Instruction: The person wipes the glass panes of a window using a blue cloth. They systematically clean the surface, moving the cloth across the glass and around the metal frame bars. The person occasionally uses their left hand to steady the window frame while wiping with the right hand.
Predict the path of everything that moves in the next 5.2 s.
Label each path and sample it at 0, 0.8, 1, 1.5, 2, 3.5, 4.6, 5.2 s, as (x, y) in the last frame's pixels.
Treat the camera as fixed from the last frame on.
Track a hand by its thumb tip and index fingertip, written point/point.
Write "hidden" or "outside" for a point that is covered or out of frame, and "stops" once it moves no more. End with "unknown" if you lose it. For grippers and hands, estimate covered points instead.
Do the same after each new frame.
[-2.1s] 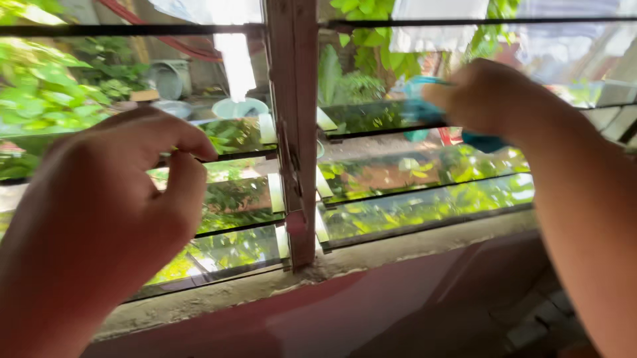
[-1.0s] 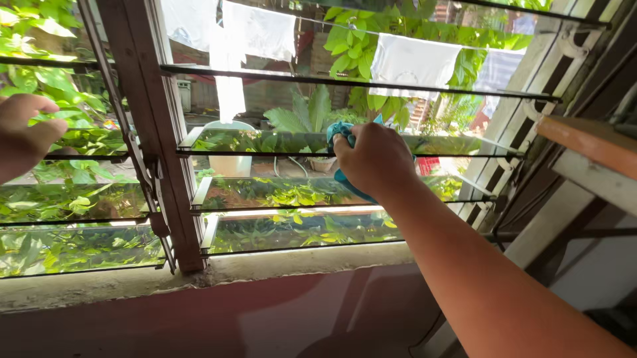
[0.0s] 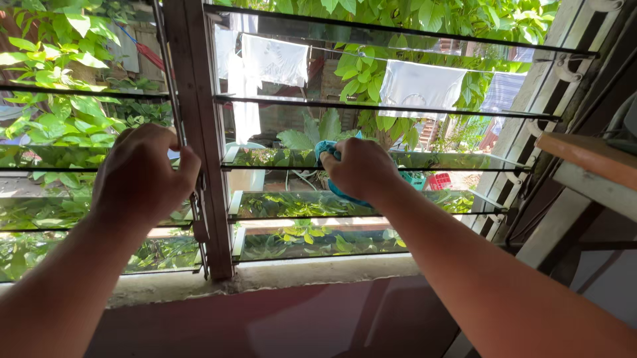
blue cleaning cloth: (332, 167) (336, 177) (334, 180) (347, 191) (349, 187) hidden (323, 290) (293, 280)
left hand: (190, 150)/(174, 155) (188, 143)/(171, 160) (190, 143)/(173, 159) (189, 150)/(174, 169) (195, 151)/(184, 168) (218, 273)/(223, 268) (230, 287)/(224, 287) (255, 265)/(265, 263)
right hand: (323, 158)/(334, 159) (322, 157)/(336, 159) (322, 159)/(336, 160) (329, 163)/(342, 168) (330, 160)/(347, 172) (331, 273)/(329, 249) (317, 271)/(323, 265) (290, 272)/(296, 272)

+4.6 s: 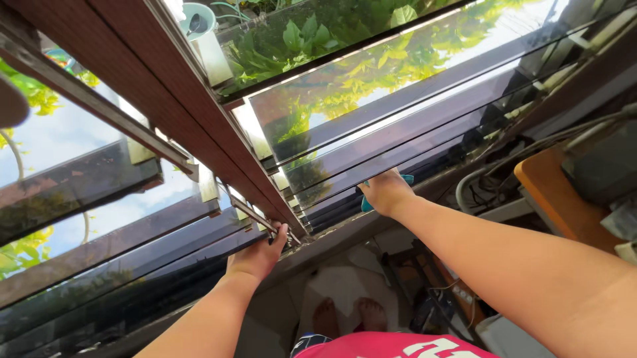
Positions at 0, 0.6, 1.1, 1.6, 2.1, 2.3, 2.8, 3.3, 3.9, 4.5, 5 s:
blue cleaning cloth: (370, 199) (348, 208) (340, 211) (365, 182) (340, 207) (397, 168) (354, 184) (330, 203) (350, 202) (349, 196) (340, 203)
left hand: (285, 230)/(276, 227) (331, 235)/(335, 224) (314, 233)/(311, 189) (306, 242)/(309, 191) (306, 243)/(307, 194) (312, 237)/(316, 195) (308, 228)/(312, 187) (314, 233)/(320, 192) (307, 232)/(319, 192) (308, 231)/(316, 190) (317, 232)/(325, 192)
right hand: (360, 185)/(362, 174) (343, 202)/(346, 198) (351, 170)/(347, 166) (390, 156)/(375, 142) (359, 183)/(342, 185) (420, 143)/(410, 139) (387, 152)/(361, 151) (343, 183)/(319, 184) (371, 172)/(354, 175) (376, 161)/(353, 157) (356, 170)/(329, 169)

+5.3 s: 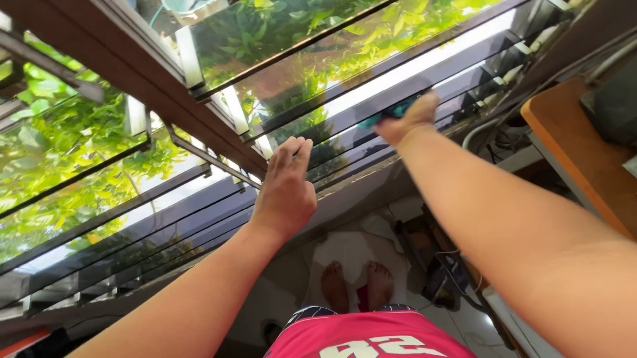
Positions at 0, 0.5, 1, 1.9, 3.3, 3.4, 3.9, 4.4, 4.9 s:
blue cleaning cloth: (392, 110) (376, 118) (353, 139) (413, 98) (402, 107) (440, 90) (456, 84) (401, 103) (385, 113)
right hand: (416, 81)/(393, 70) (405, 79)/(386, 69) (381, 104)/(362, 102) (434, 73)/(416, 60) (436, 75)/(422, 68) (477, 70)/(460, 55) (490, 72)/(473, 55) (437, 72)/(420, 62) (417, 85)/(401, 74)

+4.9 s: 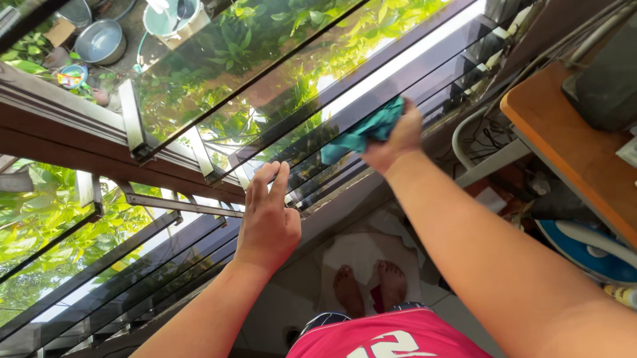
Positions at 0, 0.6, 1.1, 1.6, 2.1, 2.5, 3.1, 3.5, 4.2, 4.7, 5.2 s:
blue cleaning cloth: (366, 129) (427, 91) (427, 91) (457, 66) hidden hidden hidden hidden (493, 49) (500, 44) (501, 53)
left hand: (286, 208)/(283, 166) (287, 210)/(285, 168) (289, 206)/(287, 165) (292, 207)/(288, 167) (288, 210)/(287, 168) (289, 214)/(287, 172) (289, 212)/(286, 170) (291, 211)/(287, 167) (296, 208)/(292, 165) stops
right hand: (396, 98)/(378, 89) (464, 67)/(439, 53) (453, 69)/(429, 58) (481, 38)/(459, 15) (509, 30)/(486, 11) (521, 22)/(502, 6) (514, 15)/(500, 7) (503, 16)/(494, 12) (485, 3)/outside (480, 13)/(485, 5) (493, 15)/outside

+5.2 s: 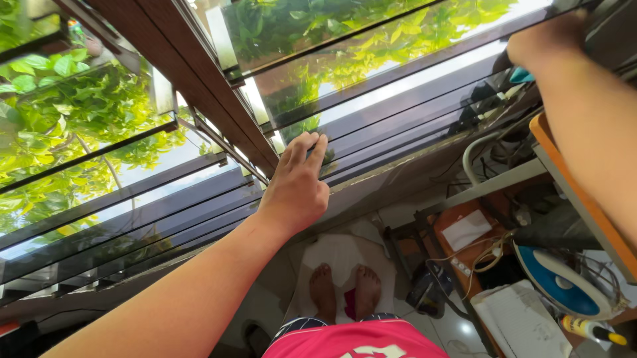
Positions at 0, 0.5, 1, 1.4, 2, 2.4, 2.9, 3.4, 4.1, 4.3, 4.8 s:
blue cleaning cloth: (521, 76) (498, 83) (500, 82) (488, 84) (500, 91) (489, 86) (498, 80) (500, 85) (504, 84) (465, 68) (467, 72)
right hand: (522, 39)/(527, 17) (488, 34)/(503, 32) (492, 32)/(503, 27) (487, 40)/(495, 43) (497, 43)/(516, 43) (485, 56)/(498, 50) (495, 45)/(509, 36) (494, 42)/(494, 41) (474, 44)/(476, 38) (454, 66)/(468, 58) (459, 72)/(472, 63)

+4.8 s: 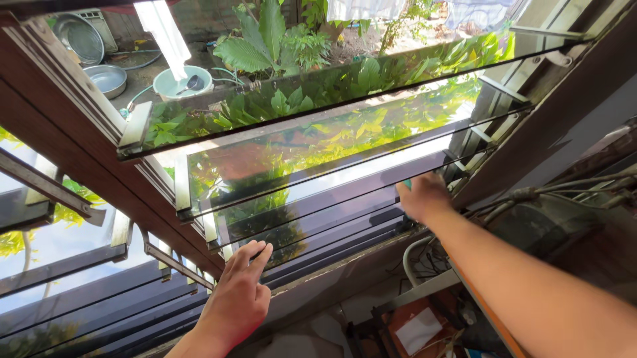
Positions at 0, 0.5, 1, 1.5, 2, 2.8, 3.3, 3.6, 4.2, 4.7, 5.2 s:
blue cleaning cloth: (408, 185) (424, 206) (440, 205) (452, 184) (433, 201) (427, 187) (441, 181) (383, 188) (382, 185) (354, 195) (337, 201)
right hand: (401, 185)/(412, 178) (405, 172)/(412, 162) (416, 167)/(424, 157) (407, 172)/(409, 164) (418, 165)/(422, 159) (377, 182)/(380, 179) (388, 168)/(386, 157) (375, 188)/(387, 184) (371, 185)/(384, 180) (354, 197)/(365, 193) (336, 204)/(346, 200)

